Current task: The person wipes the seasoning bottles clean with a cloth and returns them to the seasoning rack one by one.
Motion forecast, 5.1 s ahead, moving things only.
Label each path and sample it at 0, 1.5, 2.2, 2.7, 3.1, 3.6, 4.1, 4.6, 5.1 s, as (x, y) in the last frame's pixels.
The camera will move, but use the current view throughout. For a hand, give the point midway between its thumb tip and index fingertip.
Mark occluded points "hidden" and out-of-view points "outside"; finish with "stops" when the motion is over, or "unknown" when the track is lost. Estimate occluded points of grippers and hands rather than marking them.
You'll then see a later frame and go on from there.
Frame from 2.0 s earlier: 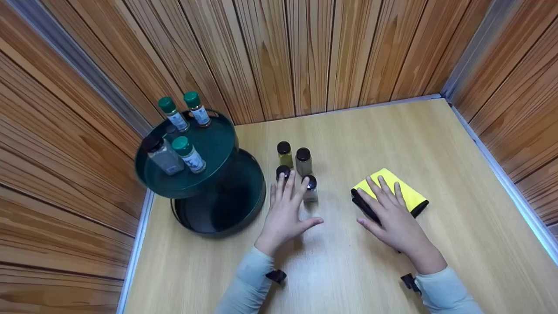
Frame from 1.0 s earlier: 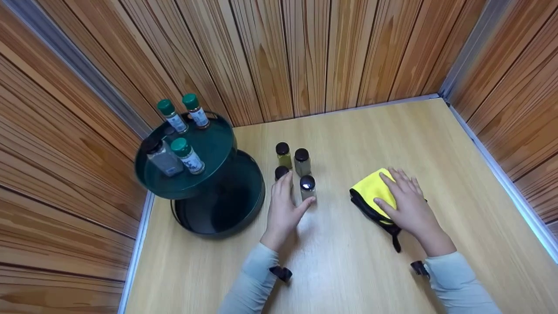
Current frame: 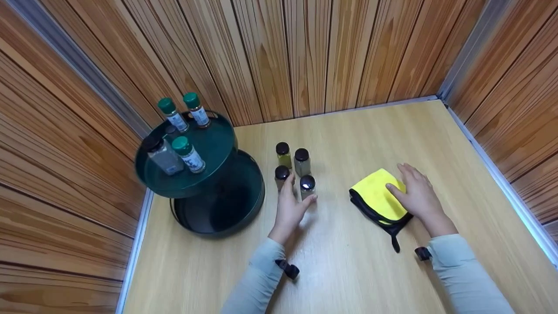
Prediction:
black-capped glass seasoning bottle: (308, 187) (307, 187) (310, 191) (318, 202) (321, 208) stops
yellow cloth with black trim: (381, 198) (382, 199) (384, 199) (384, 198) (386, 194) (388, 186) (382, 180) (359, 187) (341, 195)
left hand: (308, 184) (313, 187) (317, 192) (325, 205) (329, 211) (329, 213) stops
right hand: (398, 175) (397, 181) (395, 186) (393, 184) (395, 181) (394, 176) (393, 169) (368, 178) (346, 188)

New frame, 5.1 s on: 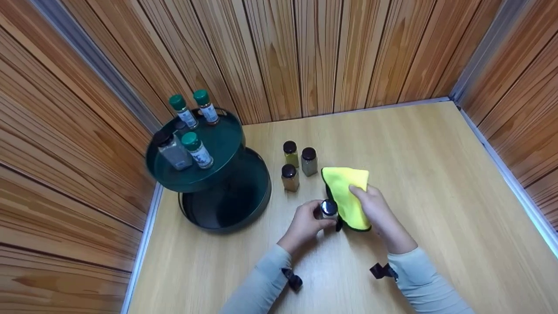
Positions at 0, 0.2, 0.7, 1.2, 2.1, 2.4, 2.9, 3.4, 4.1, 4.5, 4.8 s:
yellow cloth with black trim: (346, 194) (341, 197) (329, 199) (325, 207) (324, 205) (326, 203) (323, 200) (326, 202) (324, 205) (336, 205) (344, 204)
left hand: (337, 214) (337, 215) (330, 207) (333, 209) (331, 208) (336, 210) (328, 205) (335, 209) unknown
right hand: (352, 188) (344, 194) (325, 207) (334, 221) (328, 218) (338, 210) (321, 214) (337, 210) (328, 218) (343, 217) (350, 209)

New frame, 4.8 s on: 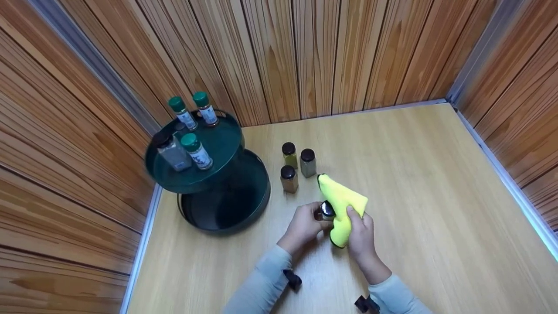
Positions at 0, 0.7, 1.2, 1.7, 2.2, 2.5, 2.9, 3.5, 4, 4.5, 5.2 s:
yellow cloth with black trim: (343, 205) (345, 199) (343, 206) (345, 201) (346, 199) (344, 208) (348, 205) (354, 204) (355, 201) (351, 198) (344, 200)
right hand: (349, 210) (354, 198) (349, 205) (353, 202) (353, 198) (350, 209) (357, 203) (368, 200) (369, 196) (364, 194) (352, 201)

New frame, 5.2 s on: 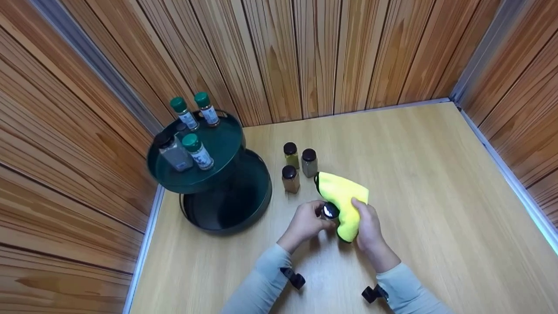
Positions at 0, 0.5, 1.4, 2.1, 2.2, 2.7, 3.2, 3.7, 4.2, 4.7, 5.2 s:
right hand: (354, 201) (352, 201) (356, 198) (355, 199) (356, 199) (351, 202) (353, 204) (358, 198) (362, 195) (368, 193) (368, 193)

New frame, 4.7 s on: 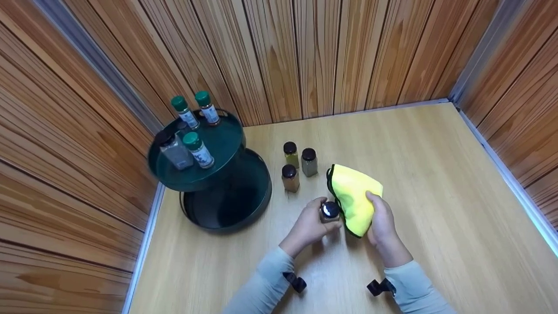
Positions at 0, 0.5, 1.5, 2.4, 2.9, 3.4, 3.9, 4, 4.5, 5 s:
yellow cloth with black trim: (354, 197) (354, 197) (353, 197) (346, 202) (348, 198) (346, 203) (346, 206) (346, 205) (346, 204) (348, 200)
right hand: (367, 192) (367, 192) (367, 192) (354, 203) (358, 198) (353, 202) (354, 204) (353, 204) (354, 203) (356, 200)

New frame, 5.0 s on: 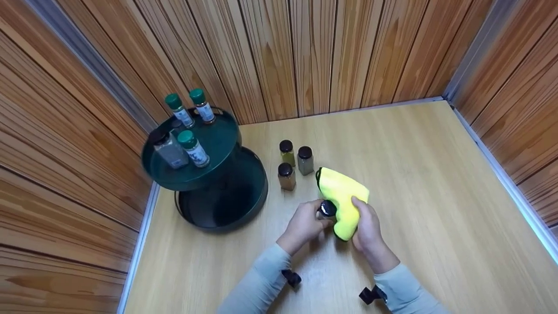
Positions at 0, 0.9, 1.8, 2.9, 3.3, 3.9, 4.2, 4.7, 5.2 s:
right hand: (353, 198) (360, 192) (364, 192) (350, 201) stops

